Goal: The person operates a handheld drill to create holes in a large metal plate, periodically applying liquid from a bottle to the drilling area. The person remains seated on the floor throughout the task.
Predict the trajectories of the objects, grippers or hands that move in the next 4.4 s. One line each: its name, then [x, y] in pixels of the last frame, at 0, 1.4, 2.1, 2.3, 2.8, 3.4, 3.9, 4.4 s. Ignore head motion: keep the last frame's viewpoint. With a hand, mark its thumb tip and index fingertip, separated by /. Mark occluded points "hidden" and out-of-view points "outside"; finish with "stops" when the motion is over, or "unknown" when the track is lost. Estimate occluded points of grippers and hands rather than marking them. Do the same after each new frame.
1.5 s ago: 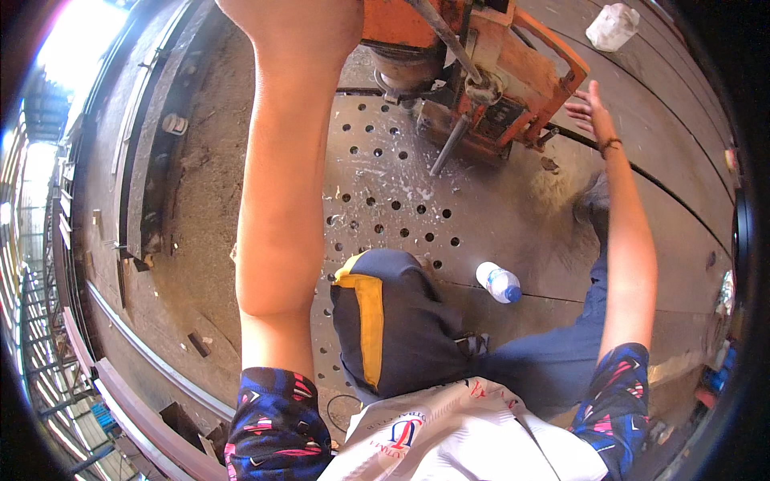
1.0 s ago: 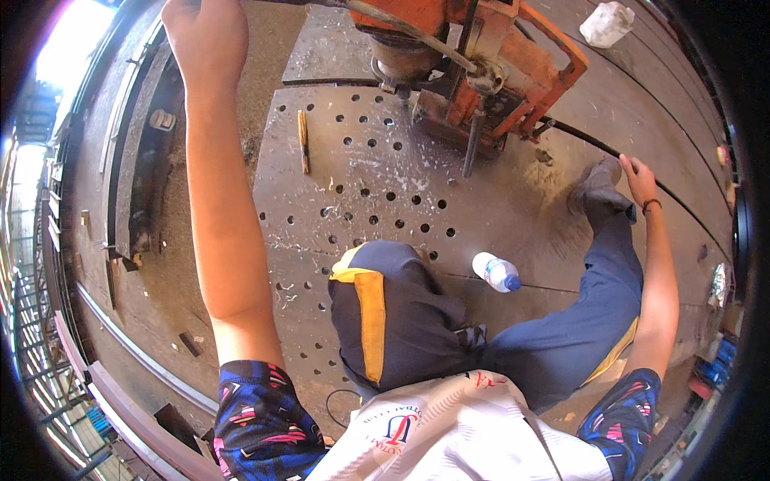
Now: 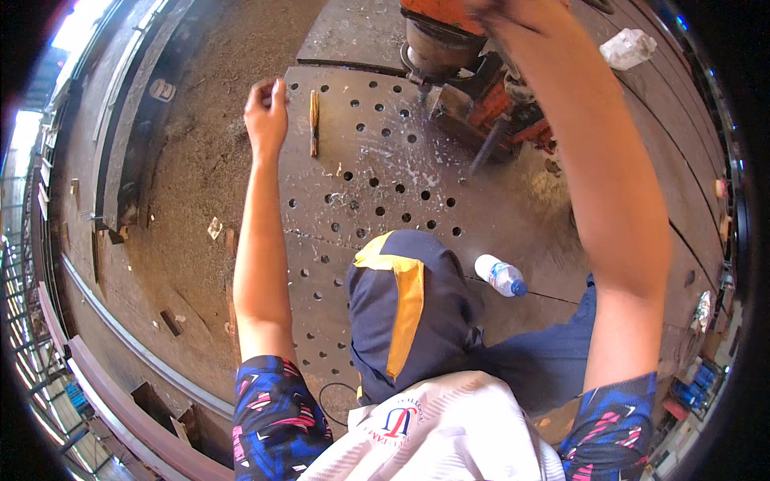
orange magnetic drill with feed handle: [487, 72] [522, 83] [520, 79] [522, 81] [518, 77] [514, 73] [498, 60] [487, 59]
small wooden-handled brush: [314, 124] [379, 97] [373, 107] stops
left hand: [294, 79]/[291, 80] [398, 123]/[394, 106] [424, 118]/[425, 105] [419, 113]/[415, 96] [433, 118]/[436, 106] [386, 146]/[378, 143] [431, 101]/[391, 88] [387, 102]/[371, 96]
right hand: outside [518, 201]/[524, 210] [516, 200]/[523, 210] [517, 201]/[523, 210] [515, 201]/[522, 210] [515, 200]/[522, 209] [510, 204]/[518, 211] [511, 207]/[519, 210]

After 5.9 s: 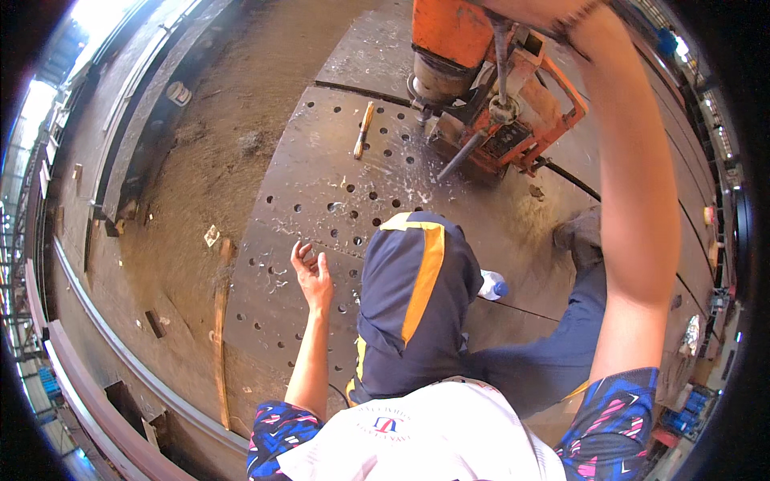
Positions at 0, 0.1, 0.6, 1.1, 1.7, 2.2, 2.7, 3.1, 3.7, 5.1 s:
orange magnetic drill with feed handle: [487, 90] [481, 89] [450, 90] [456, 90] [509, 93] [493, 94] [483, 94] [480, 91] [475, 86] [498, 68]
left hand: [321, 255]/[298, 243] [316, 255]/[293, 244] [305, 218]/[284, 204] [339, 255]/[323, 239] [341, 244]/[321, 228] [353, 227]/[337, 210] [413, 151]/[413, 137] [403, 135]/[387, 115] [315, 193]/[301, 170] outside
right hand: outside outside outside outside outside [598, 234]/[616, 186] [479, 228]/[482, 224] unknown

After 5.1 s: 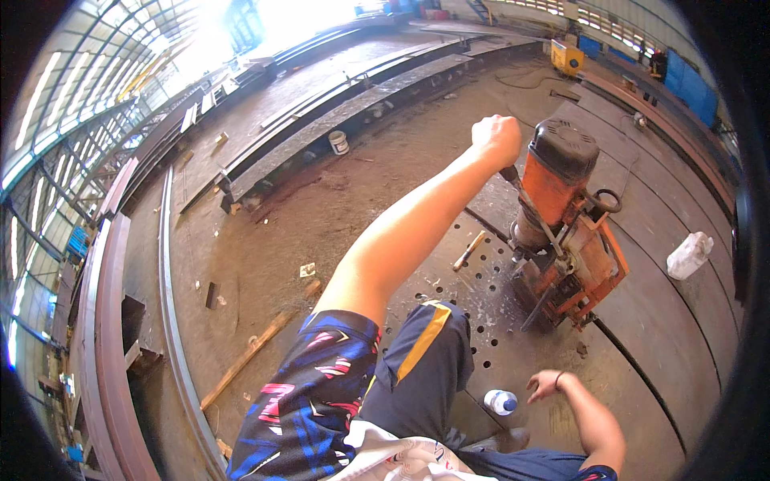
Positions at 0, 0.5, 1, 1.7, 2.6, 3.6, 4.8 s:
orange magnetic drill with feed handle: [563, 228] [559, 226] [562, 231] [560, 234] [562, 233] [547, 223] [562, 236]
plastic bottle with blue cap: [500, 402] [491, 398] [499, 338] [474, 326] [476, 326] [463, 330] [474, 327]
left hand: [524, 147]/[506, 141] [526, 157]/[501, 148] [528, 158]/[494, 153] [519, 146]/[494, 139] [503, 133]/[481, 127] [487, 123]/[471, 124] [516, 143]/[491, 137]
right hand: [527, 404]/[527, 387] [486, 415]/[486, 389] [490, 332]/[486, 342] [464, 324]/[463, 329] [456, 317]/[461, 320] [459, 312]/[465, 309] [463, 322]/[460, 328]

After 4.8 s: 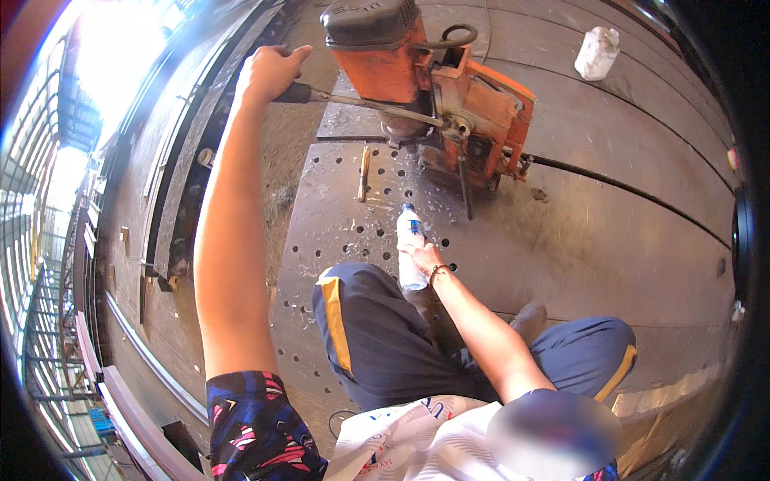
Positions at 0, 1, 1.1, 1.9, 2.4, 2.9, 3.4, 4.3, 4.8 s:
orange magnetic drill with feed handle: [436, 102] [435, 97] [433, 97] [431, 96] [431, 96] [430, 97] [430, 95] [420, 100] [428, 99]
plastic bottle with blue cap: [410, 248] [421, 248] [420, 247] [422, 247] [422, 248] [422, 249] [422, 250] [426, 240] [427, 242]
right hand: [401, 246]/[405, 251] [416, 244]/[421, 249] [415, 244]/[420, 249] [413, 246]/[420, 251] [414, 246]/[420, 252] [416, 248]/[422, 252] [415, 245]/[419, 249] stops

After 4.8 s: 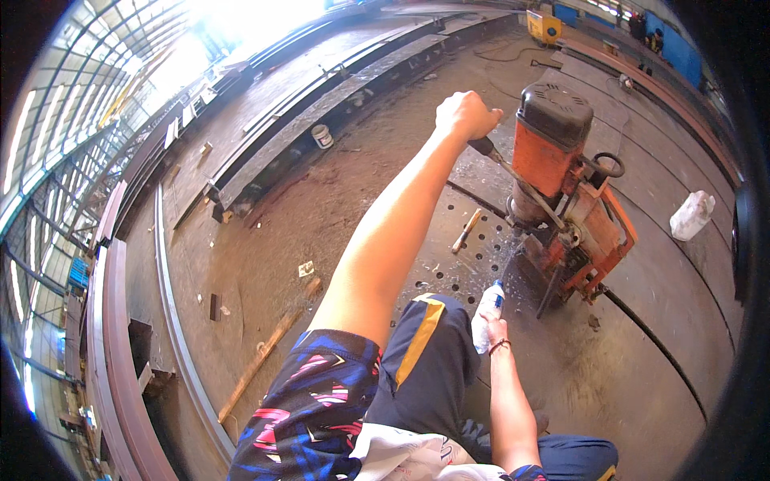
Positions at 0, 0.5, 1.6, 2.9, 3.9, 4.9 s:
left hand: [500, 114]/[475, 121] [497, 115]/[472, 120] [497, 115]/[473, 119] [487, 112]/[463, 119] [489, 115]/[465, 117] [622, 201]/[621, 181]

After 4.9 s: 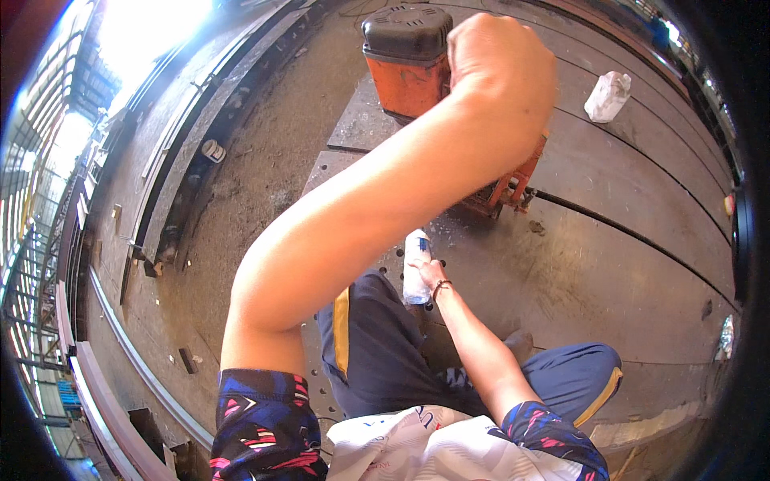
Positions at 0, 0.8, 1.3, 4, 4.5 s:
orange magnetic drill with feed handle: [439, 108] [442, 124] [458, 124] [449, 124] [448, 125]
left hand: [505, 98]/[497, 77] [348, 64]/[323, 103] [343, 85]/[317, 113] [344, 75]/[321, 77] [342, 75]/[321, 81]
right hand: [411, 263]/[413, 266] [404, 263]/[405, 262] [392, 262]/[406, 262] unknown

